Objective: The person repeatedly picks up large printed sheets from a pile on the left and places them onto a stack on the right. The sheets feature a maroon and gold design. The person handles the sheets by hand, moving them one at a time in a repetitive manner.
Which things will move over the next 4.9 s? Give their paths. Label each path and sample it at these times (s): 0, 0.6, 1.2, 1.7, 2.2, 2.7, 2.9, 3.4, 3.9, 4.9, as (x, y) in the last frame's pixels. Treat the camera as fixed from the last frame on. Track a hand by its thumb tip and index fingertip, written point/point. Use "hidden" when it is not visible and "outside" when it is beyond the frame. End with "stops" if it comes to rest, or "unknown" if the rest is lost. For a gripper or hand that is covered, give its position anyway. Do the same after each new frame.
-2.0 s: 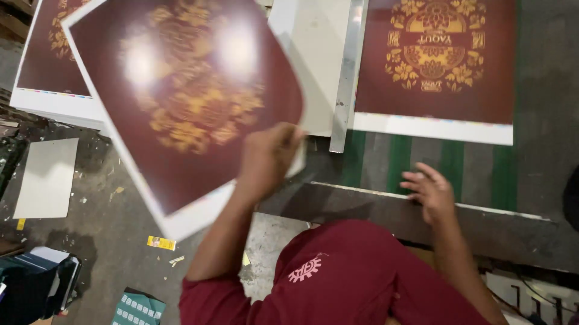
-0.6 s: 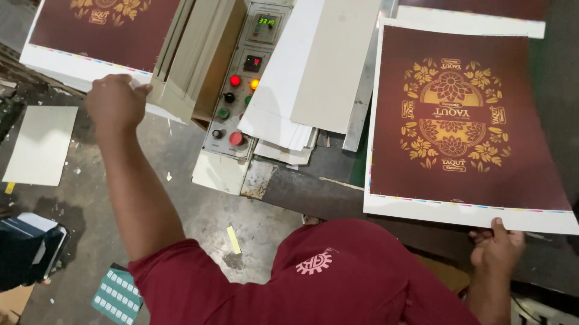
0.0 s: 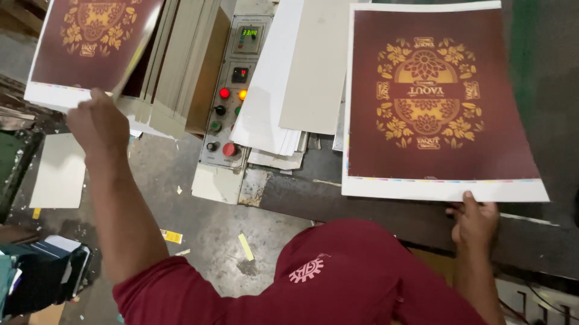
maroon and gold printed sheet: (427, 92) (468, 56) outside outside hidden hidden hidden hidden hidden hidden
maroon and gold printed sheet: hidden hidden hidden hidden hidden (215, 31) outside (456, 0) outside hidden
maroon and gold printed sheet: hidden hidden hidden hidden hidden (89, 62) (85, 60) (76, 55) (162, 39) (328, 9)
maroon and gold printed sheet: (98, 14) outside outside outside outside hidden hidden hidden (95, 20) (50, 37)
left hand: (101, 106)/(106, 110) (127, 117)/(114, 115) (107, 111)/(112, 123) (104, 101)/(104, 107) (242, 113)/(240, 111) (50, 78)/(59, 86) unknown
right hand: (469, 191)/(472, 187) (490, 161)/(497, 155) (483, 19)/(487, 14) (443, 67)/(453, 59) (280, 102)/(261, 102) (325, 89)/(321, 89) (452, 96)/(447, 98) (546, 72)/(543, 78) outside (451, 85)/(456, 73)

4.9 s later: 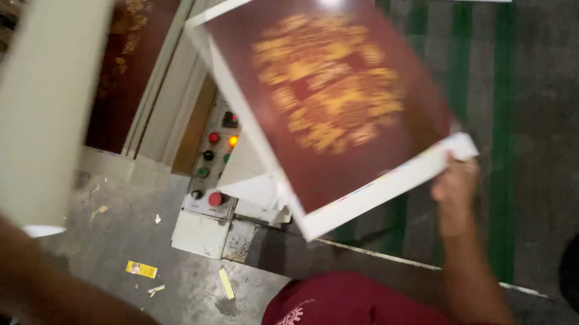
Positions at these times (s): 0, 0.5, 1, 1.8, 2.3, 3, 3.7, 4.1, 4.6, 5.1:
maroon and gold printed sheet: (329, 79) (461, 39) outside outside hidden hidden hidden hidden hidden hidden
maroon and gold printed sheet: (50, 99) (101, 92) (118, 52) (230, 67) (443, 62) outside outside hidden hidden hidden
maroon and gold printed sheet: (127, 41) (127, 41) (127, 41) (127, 41) (127, 41) (79, 27) (256, 57) (426, 81) (437, 44) outside
maroon and gold printed sheet: hidden hidden hidden hidden hidden hidden (81, 18) (81, 18) (77, 20) (93, 39)
left hand: (17, 172)/(21, 189) (145, 137)/(131, 154) (156, 117)/(145, 133) (367, 159)/(351, 153) (121, 121)/(78, 121) (79, 130)/(63, 149) (343, 155)/(335, 150) (145, 125)/(104, 111) (104, 140)/(98, 151) (175, 135)/(175, 138)
right hand: (445, 150)/(451, 139) (531, 138)/(533, 136) (510, 49)/(523, 47) (345, 182)/(348, 172) (486, 158)/(497, 150) (458, 96)/(467, 91) (312, 180)/(322, 157) (454, 185)/(461, 178) (459, 128)/(462, 123) (400, 141)/(403, 133)

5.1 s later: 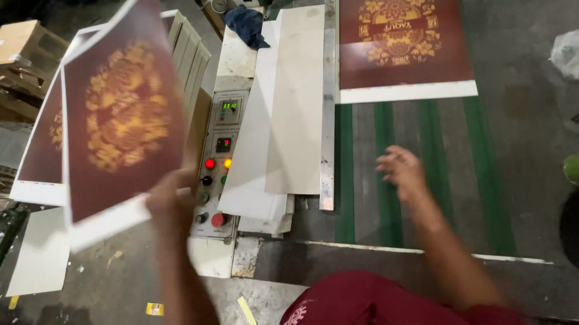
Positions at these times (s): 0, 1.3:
maroon and gold printed sheet: (125, 108) (409, 111)
maroon and gold printed sheet: (52, 126) (98, 102)
left hand: (188, 181)/(189, 183) (102, 197)/(94, 202)
right hand: (389, 156)/(389, 149) (465, 184)/(473, 176)

